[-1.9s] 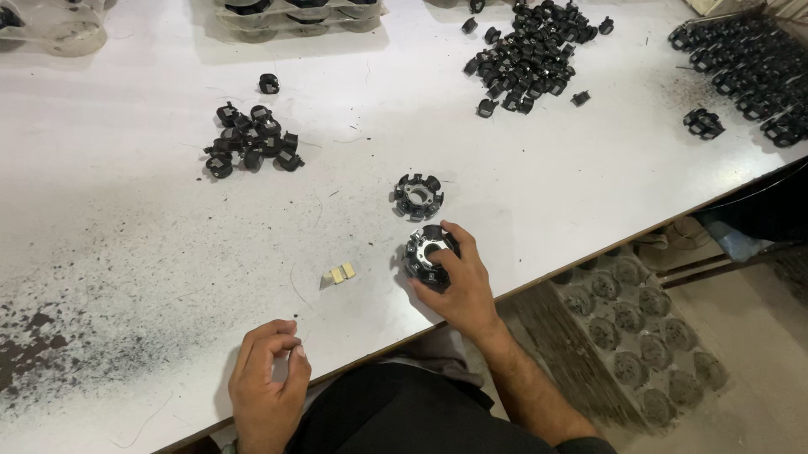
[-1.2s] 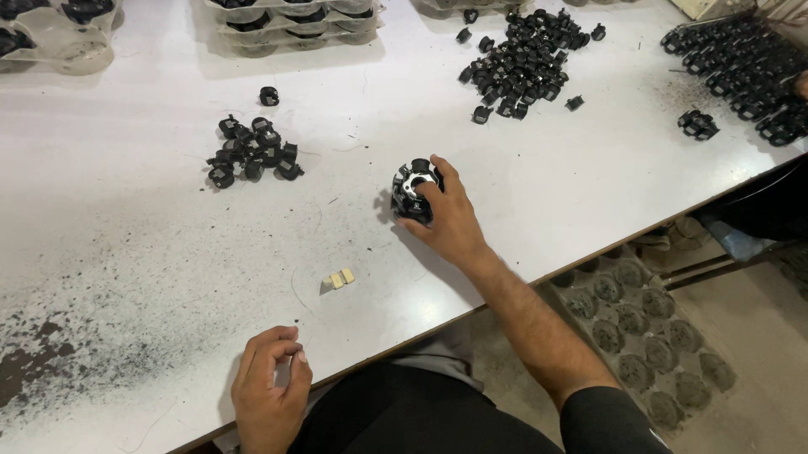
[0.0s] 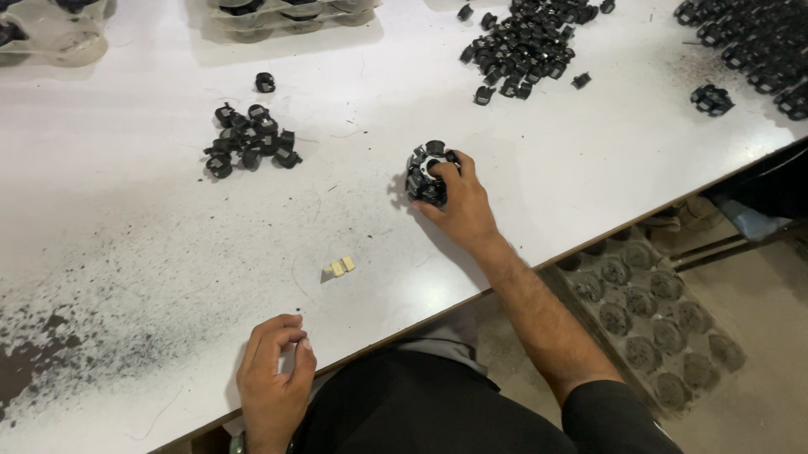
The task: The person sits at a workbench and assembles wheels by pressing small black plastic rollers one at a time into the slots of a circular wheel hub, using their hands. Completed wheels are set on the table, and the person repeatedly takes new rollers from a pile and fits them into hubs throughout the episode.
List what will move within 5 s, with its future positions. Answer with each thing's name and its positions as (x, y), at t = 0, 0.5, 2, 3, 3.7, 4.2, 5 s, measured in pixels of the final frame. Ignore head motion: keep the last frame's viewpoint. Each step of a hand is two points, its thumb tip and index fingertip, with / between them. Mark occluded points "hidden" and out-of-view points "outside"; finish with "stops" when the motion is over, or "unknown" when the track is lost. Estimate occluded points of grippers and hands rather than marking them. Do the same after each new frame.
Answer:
black wheel with metal hub: (433, 169) (412, 246) hidden hidden hidden hidden hidden
black wheel with metal hub: (427, 182) (409, 256) hidden hidden hidden hidden hidden
small blade with taped handle: (338, 267) (338, 267) (351, 264) (317, 391) (338, 128) (238, 45) (241, 71)
left hand: (304, 343)/(302, 336) (296, 345)/(293, 339) (353, 328)/(343, 302) (202, 411)/(185, 386) (258, 290)/(237, 236) (292, 184)/(223, 108) (260, 93)/(240, 66)
right hand: (417, 206)/(435, 171) (406, 287)/(412, 250) (367, 269)/(359, 255) (334, 378)/(334, 385) (337, 130)/(339, 132) (209, 30)/(220, 48) (224, 68)/(222, 82)

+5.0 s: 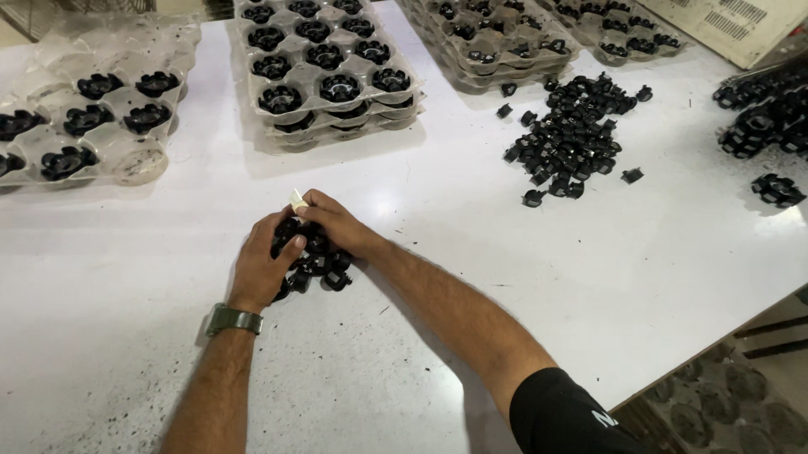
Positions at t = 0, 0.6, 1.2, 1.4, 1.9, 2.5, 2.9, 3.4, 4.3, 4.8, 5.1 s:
small blade with taped handle: (298, 202) (318, 240) (289, 341) (288, 357) (316, 326) (359, 276) (368, 294) (437, 395) (416, 418) (410, 423) (415, 426)
small pile of black rollers: (312, 255) (324, 276) (309, 384) (305, 396) (320, 400) (303, 426) (304, 404) stops
black plastic roller: hidden hidden hidden hidden hidden hidden hidden (368, 446) outside outside outside
left hand: (316, 222)/(295, 190) (346, 269)/(313, 218) (322, 388)/(279, 327) (320, 392)/(275, 339) (333, 397)/(290, 338) (287, 383)/(262, 352) (368, 429)/(337, 391) outside/(363, 425) outside/(393, 444) outside/(398, 450) outside
right hand: (282, 197)/(278, 207) (301, 238)/(299, 243) (283, 352)/(288, 341) (282, 370)/(282, 355) (303, 330)/(308, 316) (345, 276)/(348, 254) (363, 293)/(368, 277) (446, 415)/(436, 413) outside/(413, 440) outside/(406, 437) outside/(417, 444)

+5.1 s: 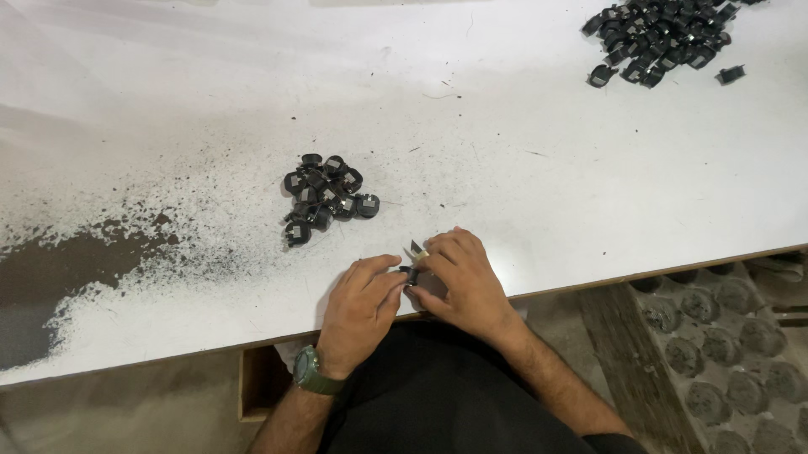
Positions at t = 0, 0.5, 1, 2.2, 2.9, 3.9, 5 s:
small blade with taped handle: (419, 253) (423, 250) (426, 251) (433, 255) (434, 299) stops
left hand: (399, 288)/(402, 275) (399, 312)/(388, 287) (397, 298)/(391, 290) (402, 292)/(399, 285) stops
right hand: (412, 292)/(418, 266) (413, 289)/(423, 266) (414, 290)/(427, 268) (435, 265)/(434, 246) (428, 302)/(428, 289) (424, 304)/(424, 294) (428, 300)/(428, 296)

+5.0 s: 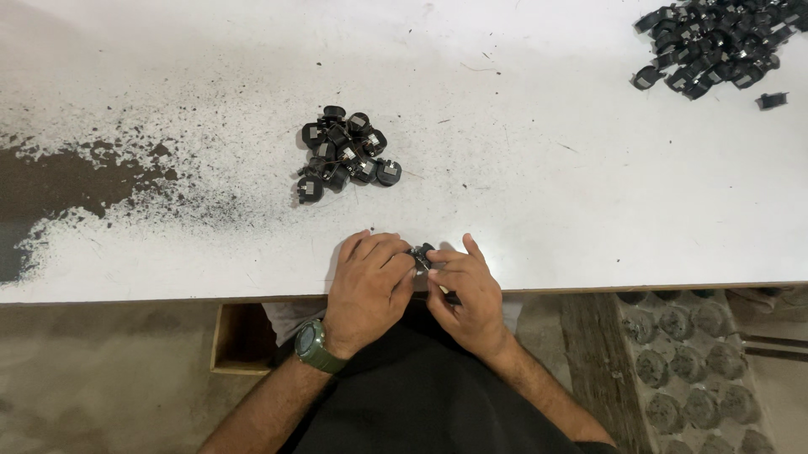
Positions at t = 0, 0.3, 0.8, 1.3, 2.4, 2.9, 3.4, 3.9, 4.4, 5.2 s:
small blade with taped handle: (439, 284) (437, 282) (432, 279) (449, 229) (440, 247) (444, 246) (452, 284) (450, 288) (451, 290) (459, 282)
black plastic roller: (423, 256) (423, 255) (423, 257) (428, 259) (438, 266) (433, 264) (434, 263) (434, 263) (434, 263) (445, 250)
left hand: (410, 272)/(410, 264) (409, 272)/(409, 264) (402, 272)/(404, 264) (394, 271)/(380, 233) (415, 271)/(414, 260) (405, 274)/(402, 265) (418, 274)/(412, 263) (419, 275)/(414, 267) stops
right hand: (431, 280)/(433, 277) (431, 281)/(430, 276) (428, 284)/(427, 275) (423, 282)/(440, 243) (421, 283)/(432, 258) (425, 282)/(436, 257) (445, 287)/(455, 278) (440, 286)/(444, 277) (440, 283)/(441, 276) (450, 271)/(451, 261)

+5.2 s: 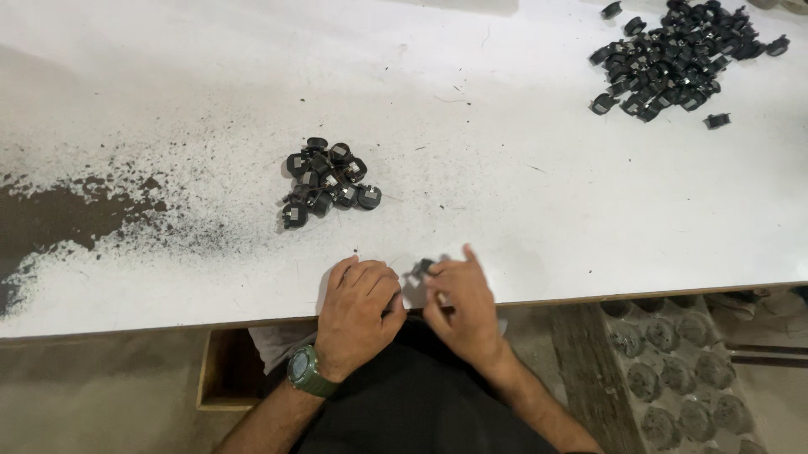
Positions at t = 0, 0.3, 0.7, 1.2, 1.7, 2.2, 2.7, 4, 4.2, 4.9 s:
small blade with taped handle: (443, 299) (518, 237) (506, 238) (507, 236) (424, 259) (422, 270) (431, 268) stops
black plastic roller: (425, 267) (592, 123) stops
black plastic roller: (294, 216) (294, 216) (294, 216) (303, 226) (397, 282) (412, 288) (416, 287) (412, 282) (418, 280) (417, 277)
left hand: (398, 296)/(395, 289) (397, 297)/(396, 288) (286, 265)/(272, 248) (314, 240)/(291, 215) (394, 298)/(393, 268) (401, 302)/(403, 289) (399, 305)/(394, 281) (403, 303)/(400, 269) (410, 294)/(412, 282) (363, 330)/(355, 317)
right hand: (433, 289)/(434, 279) (516, 243)/(523, 231) (507, 245)/(511, 235) (509, 247)/(510, 237) (416, 308)/(419, 271) (414, 305)/(418, 278) (418, 304)/(423, 281) (413, 300)/(422, 276) (416, 300)/(425, 276) (412, 294)/(428, 278)

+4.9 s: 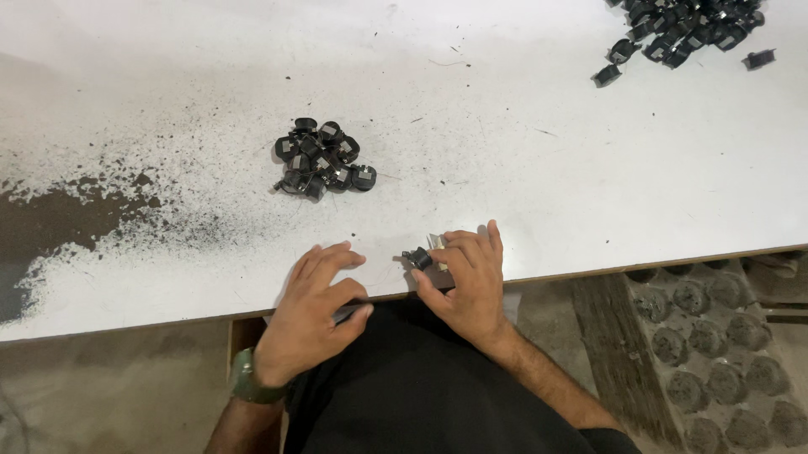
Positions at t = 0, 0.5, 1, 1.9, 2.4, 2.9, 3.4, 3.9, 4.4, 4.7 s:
small blade with taped handle: (437, 242) (438, 244) (435, 246) (437, 240) (433, 280) (434, 287) (434, 289) (434, 291) (427, 300) (434, 287)
left hand: (368, 314)/(359, 301) (406, 268)/(398, 263) (386, 271)/(382, 267) (402, 278)/(398, 269) (405, 276)/(402, 265) (404, 275)/(403, 267) (409, 283)/(410, 273) (406, 273)/(402, 265) stops
right hand: (418, 274)/(433, 257) (419, 275)/(433, 255) (415, 277)/(431, 259) (421, 276)/(434, 257) (426, 281)/(433, 272) (427, 286)/(429, 280) (422, 287)/(427, 280) (425, 286)/(429, 280) (423, 294)/(428, 291) (425, 284)/(430, 281)

